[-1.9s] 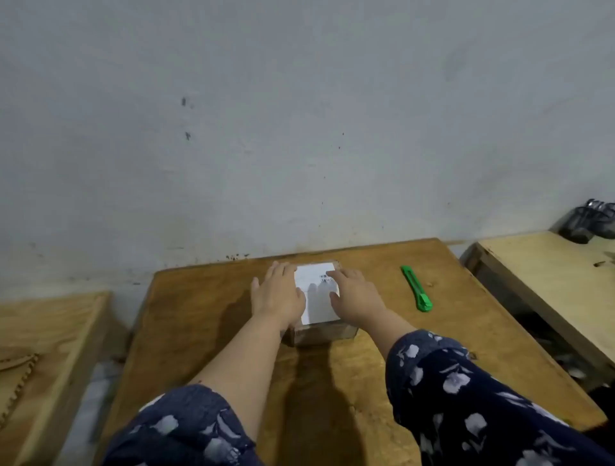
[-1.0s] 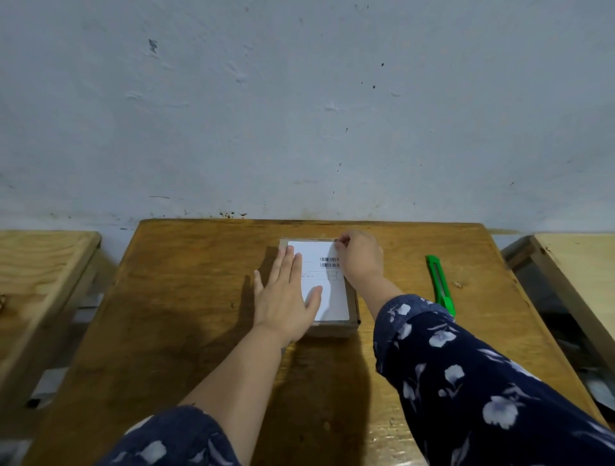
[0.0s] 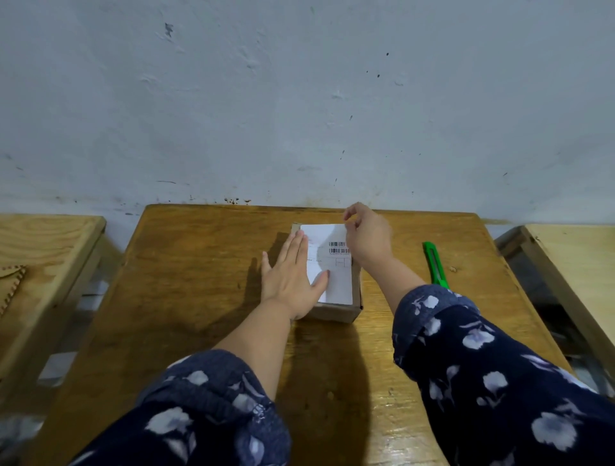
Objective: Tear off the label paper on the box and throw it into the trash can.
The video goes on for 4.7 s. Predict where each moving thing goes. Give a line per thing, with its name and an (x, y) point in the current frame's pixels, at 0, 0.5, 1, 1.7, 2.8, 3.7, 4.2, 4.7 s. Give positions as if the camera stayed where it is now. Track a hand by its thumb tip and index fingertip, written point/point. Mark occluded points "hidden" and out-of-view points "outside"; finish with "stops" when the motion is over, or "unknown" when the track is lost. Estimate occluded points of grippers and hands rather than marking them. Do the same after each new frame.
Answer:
white barcode label paper: (326, 263) (327, 268) (321, 274) (329, 271) (324, 287) (337, 282) (362, 276) (367, 280)
left hand: (326, 266)/(303, 230) (325, 266)/(303, 230) (326, 284)/(297, 234) (330, 298)/(296, 239) (287, 281)/(286, 253) (289, 282)/(287, 253) (298, 281)/(296, 252) (332, 277)/(334, 250)
right hand: (353, 221)/(340, 219) (327, 227)/(328, 230) (307, 232)/(307, 234) (337, 228)/(333, 235) (302, 259)/(304, 261) (340, 263)/(337, 269) (379, 262)/(374, 269) (385, 269)/(378, 274)

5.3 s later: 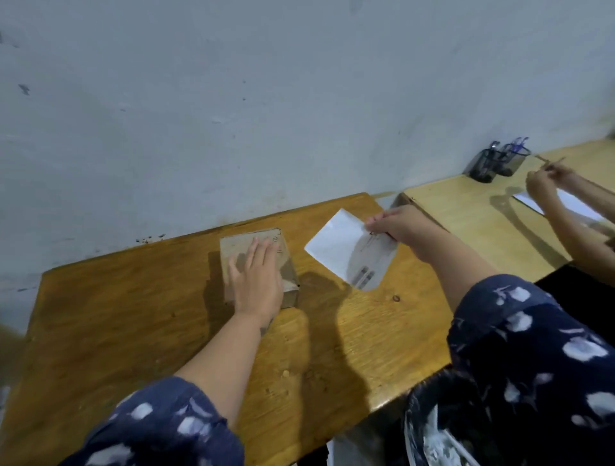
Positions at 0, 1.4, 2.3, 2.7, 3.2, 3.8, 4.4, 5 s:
white barcode label paper: (351, 248) (562, 422) (597, 421) (590, 415) (571, 388) (591, 419) (568, 403) (610, 427)
left hand: (276, 262)/(275, 237) (547, 384)/(551, 399) (568, 386)/(579, 394) (589, 401)/(587, 411) (578, 385)/(560, 373) (588, 393)/(583, 402) (507, 379)/(493, 376) (606, 419)/(592, 409)
right hand: (364, 228)/(366, 229) (558, 395)/(571, 410) (607, 390)/(604, 400) (602, 384)/(589, 374) (588, 392)/(566, 383) (591, 396)/(586, 407) outside/(614, 413) outside

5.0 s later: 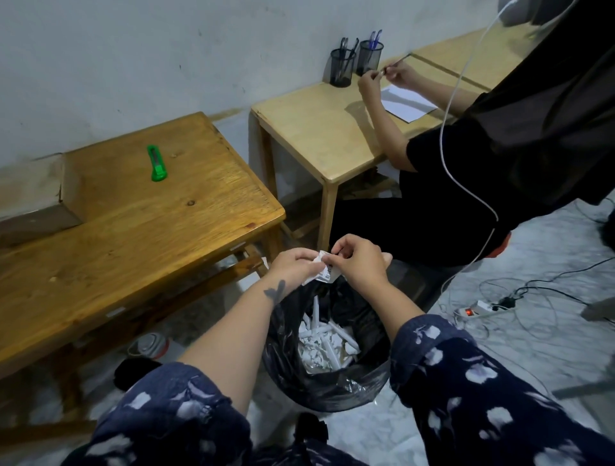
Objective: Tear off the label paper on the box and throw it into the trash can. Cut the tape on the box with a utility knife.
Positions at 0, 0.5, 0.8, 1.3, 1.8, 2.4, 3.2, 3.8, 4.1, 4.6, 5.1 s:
white barcode label paper: (323, 267) (333, 297) (326, 320) hidden hidden hidden hidden hidden hidden hidden hidden
green utility knife: (157, 162) (157, 162) (157, 162) (157, 162) (157, 162) (149, 160) (54, 139) (79, 166) (49, 155) (17, 156) (19, 155)
left hand: (324, 262)/(322, 258) (336, 298)/(332, 290) (321, 319)/(323, 309) (250, 228)/(255, 224) (71, 171)/(79, 166) (38, 184)/(33, 172) (29, 182)/(0, 176) (30, 182)/(3, 177) (37, 183)/outside stops
right hand: (321, 251)/(333, 254) (338, 289)/(341, 290) (346, 314)/(343, 310) (270, 225)/(268, 228) (140, 165)/(143, 168) (145, 171)/(159, 156) (56, 139)/(57, 138) (71, 167)/(76, 163) (51, 151)/(43, 145) (24, 148)/(2, 142) (36, 147)/(11, 143)

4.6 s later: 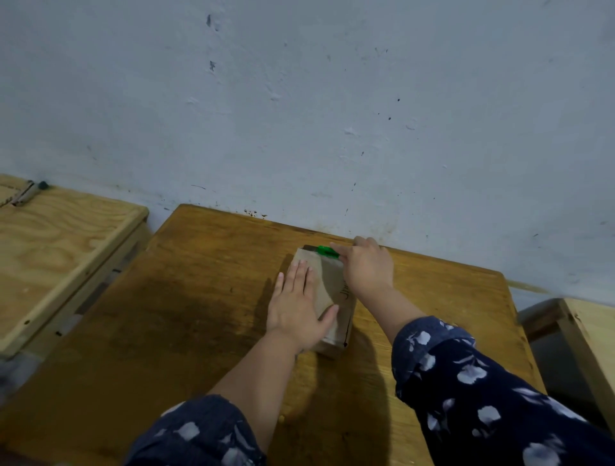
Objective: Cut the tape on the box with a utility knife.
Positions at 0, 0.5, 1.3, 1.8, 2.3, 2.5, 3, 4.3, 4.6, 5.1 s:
green utility knife: (333, 253) (338, 257) (401, 274) (346, 260) (334, 254) (344, 256) (379, 263) (347, 332) (322, 339) (335, 341)
left hand: (336, 300)/(310, 262) (337, 300)/(309, 263) (337, 301)/(311, 262) (338, 300)/(311, 263) (338, 299)/(309, 262) (337, 300)/(309, 263) (338, 299)/(310, 262) (308, 345)/(310, 283) (299, 339)/(307, 283) (299, 336)/(306, 282)
right hand: (346, 253)/(333, 234) (358, 263)/(341, 242) (410, 277)/(390, 256) (361, 268)/(346, 244) (345, 254)/(328, 236) (359, 261)/(341, 244) (389, 268)/(373, 247) (362, 336)/(354, 314) (342, 345)/(328, 325) (356, 347)/(336, 316)

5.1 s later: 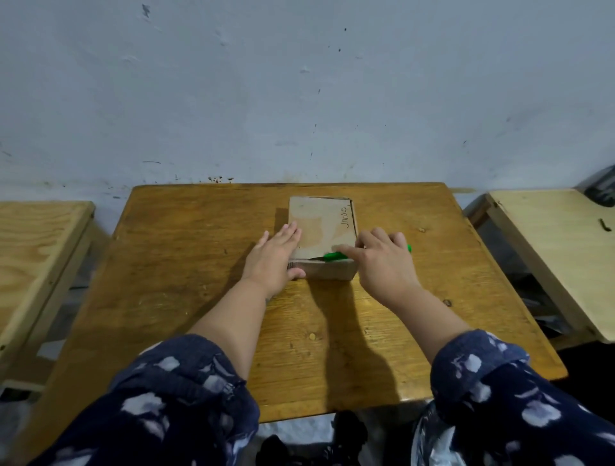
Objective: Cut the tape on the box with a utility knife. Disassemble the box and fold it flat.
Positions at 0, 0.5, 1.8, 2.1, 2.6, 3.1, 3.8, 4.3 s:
small brown cardboard box: (322, 236) (322, 236) (322, 236) (322, 236) (322, 236) (322, 236) (329, 233) (311, 255)
green utility knife: (343, 255) (415, 259) (315, 190) (326, 192) (383, 191) (402, 213) (403, 223) (403, 223)
left hand: (305, 268)/(299, 221) (313, 266)/(299, 222) (326, 217)/(303, 194) (325, 219)/(301, 196) (324, 219)/(299, 197) (323, 219)/(299, 197) (322, 220)/(298, 196) (294, 238)/(279, 209)
right hand: (360, 255)/(336, 238) (432, 259)/(414, 247) (328, 194)/(309, 177) (342, 194)/(320, 179) (396, 202)/(382, 181) (399, 221)/(406, 215) (349, 234)/(353, 217) (367, 251)/(374, 237)

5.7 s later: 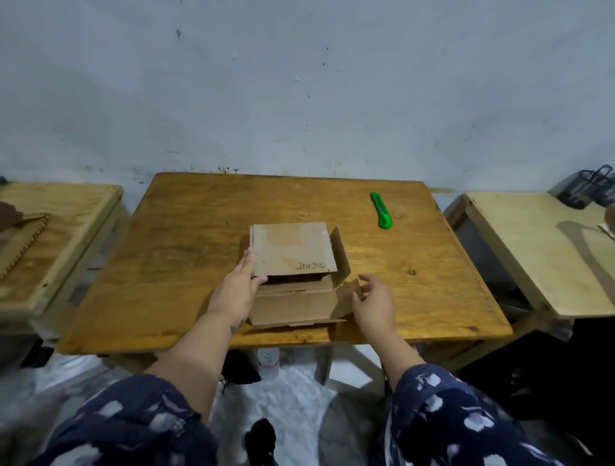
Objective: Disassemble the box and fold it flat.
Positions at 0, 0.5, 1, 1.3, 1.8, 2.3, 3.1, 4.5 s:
small brown cardboard box: (297, 272) (295, 273) (294, 259) (296, 255) (294, 246) (297, 251) (294, 254) (291, 242)
left hand: (262, 273)/(250, 243) (255, 279)/(252, 249) (258, 270)/(253, 241) (269, 265)/(260, 234) (271, 256)/(260, 228) (250, 263)/(229, 245) (217, 268)/(214, 249) (264, 240)/(237, 219)
right hand: (356, 291)/(360, 273) (337, 254)/(334, 247) (328, 215)/(332, 193) (330, 190)/(331, 178) (311, 223)/(306, 214) (299, 275)/(304, 252) (300, 274)/(305, 250) (337, 186)/(344, 173)

